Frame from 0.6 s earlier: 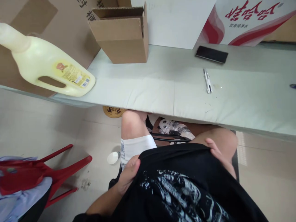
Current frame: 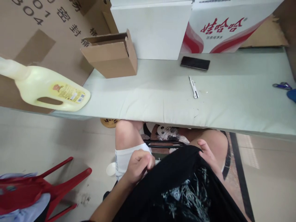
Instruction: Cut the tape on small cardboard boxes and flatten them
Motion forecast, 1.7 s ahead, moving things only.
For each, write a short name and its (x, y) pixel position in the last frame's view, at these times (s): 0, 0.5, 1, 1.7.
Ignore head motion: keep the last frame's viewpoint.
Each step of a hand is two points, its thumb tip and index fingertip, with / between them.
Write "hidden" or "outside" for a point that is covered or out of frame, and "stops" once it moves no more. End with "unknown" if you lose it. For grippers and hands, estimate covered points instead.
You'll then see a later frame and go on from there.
left hand: (149, 152)/(144, 168) (128, 79)/(130, 92) (89, 76)/(102, 85) (83, 87)/(90, 91)
right hand: (197, 149)/(193, 144) (187, 118)/(187, 122) (130, 73)/(132, 72) (125, 67)/(120, 63)

